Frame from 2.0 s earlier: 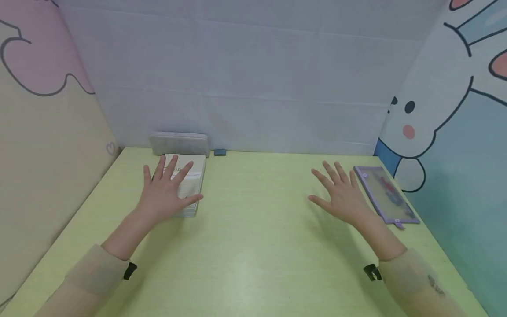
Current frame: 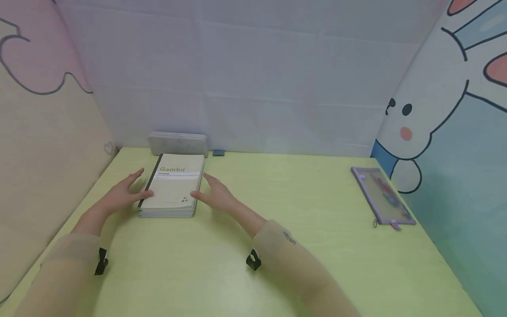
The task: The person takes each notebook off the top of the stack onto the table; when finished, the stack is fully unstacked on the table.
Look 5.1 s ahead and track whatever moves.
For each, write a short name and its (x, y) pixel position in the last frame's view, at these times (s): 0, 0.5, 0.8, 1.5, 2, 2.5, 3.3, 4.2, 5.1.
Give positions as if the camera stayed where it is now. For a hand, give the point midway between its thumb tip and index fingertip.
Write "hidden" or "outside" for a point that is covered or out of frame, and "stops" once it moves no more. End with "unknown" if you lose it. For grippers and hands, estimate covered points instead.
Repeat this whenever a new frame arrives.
beige Gambit notebook with black spine: (173, 180) (174, 180) (174, 180) (177, 173) (187, 165) (206, 160) (230, 180) (227, 187) (227, 188)
left hand: (146, 180) (152, 182) (152, 182) (155, 174) (165, 166) (184, 162) (209, 181) (209, 193) (179, 172)
right hand: (197, 183) (192, 188) (192, 188) (196, 184) (209, 175) (228, 170) (247, 186) (245, 195) (230, 179)

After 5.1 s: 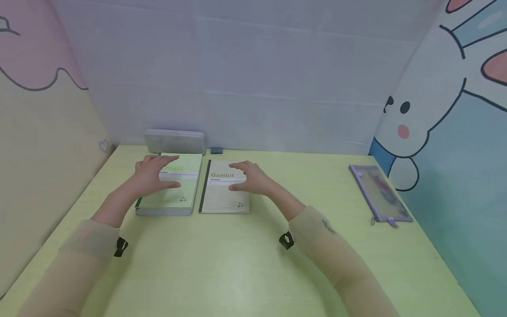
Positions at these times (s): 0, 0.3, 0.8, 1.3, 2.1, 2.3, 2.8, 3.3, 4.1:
green Gambit notebook: (170, 180) (170, 180) (170, 180) (171, 179) (171, 179) (172, 179) (175, 176) (184, 168) (210, 147)
left hand: (177, 171) (163, 170) (152, 176) (149, 182) (151, 181) (151, 181) (151, 178) (158, 171) (184, 150)
right hand: (228, 177) (217, 173) (199, 179) (190, 187) (189, 191) (189, 190) (190, 188) (201, 178) (230, 161)

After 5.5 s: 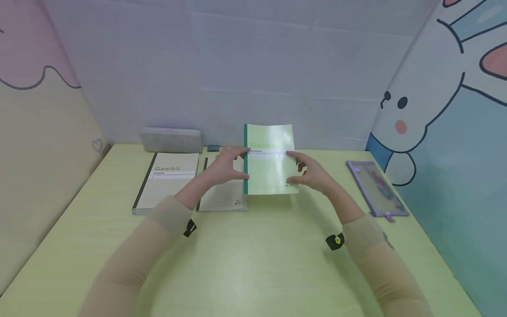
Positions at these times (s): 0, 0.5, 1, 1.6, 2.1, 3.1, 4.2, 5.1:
green Gambit notebook: (270, 158) (277, 177) (275, 181) stops
left hand: (249, 162) (257, 180) (256, 184) (255, 186) (246, 178) (180, 167) (147, 181) (147, 185)
right hand: (285, 167) (290, 182) (288, 187) (288, 186) (280, 170) (230, 162) (185, 193) (185, 192)

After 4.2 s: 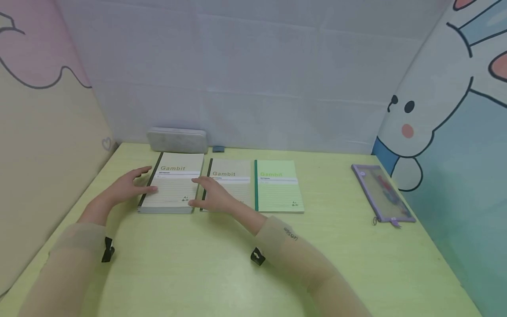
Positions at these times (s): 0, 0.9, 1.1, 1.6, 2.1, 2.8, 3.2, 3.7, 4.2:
beige Gambit notebook with black spine: (173, 180) (173, 178) (173, 178) (174, 177) (173, 176) (182, 159) (194, 149) (216, 141) (245, 132)
left hand: (153, 178) (153, 181) (153, 181) (154, 177) (154, 177) (159, 161) (171, 154) (191, 144) (218, 139)
right hand: (189, 191) (189, 190) (189, 190) (189, 191) (188, 189) (198, 174) (212, 165) (237, 157) (266, 152)

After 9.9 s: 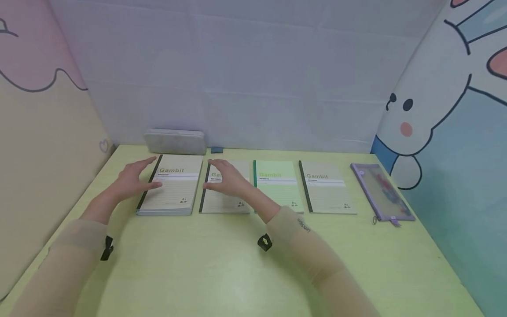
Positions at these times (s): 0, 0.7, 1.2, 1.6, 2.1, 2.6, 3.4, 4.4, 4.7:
beige Gambit notebook with black spine: (171, 180) (171, 181) (172, 181) (174, 179) (175, 170) (176, 167) (168, 190) (157, 255) (149, 265)
left hand: (157, 170) (154, 180) (154, 180) (155, 175) (153, 165) (152, 164) (146, 188) (138, 250) (132, 259)
right hand: (204, 173) (186, 191) (187, 193) (189, 192) (193, 183) (197, 178) (194, 194) (184, 264) (176, 271)

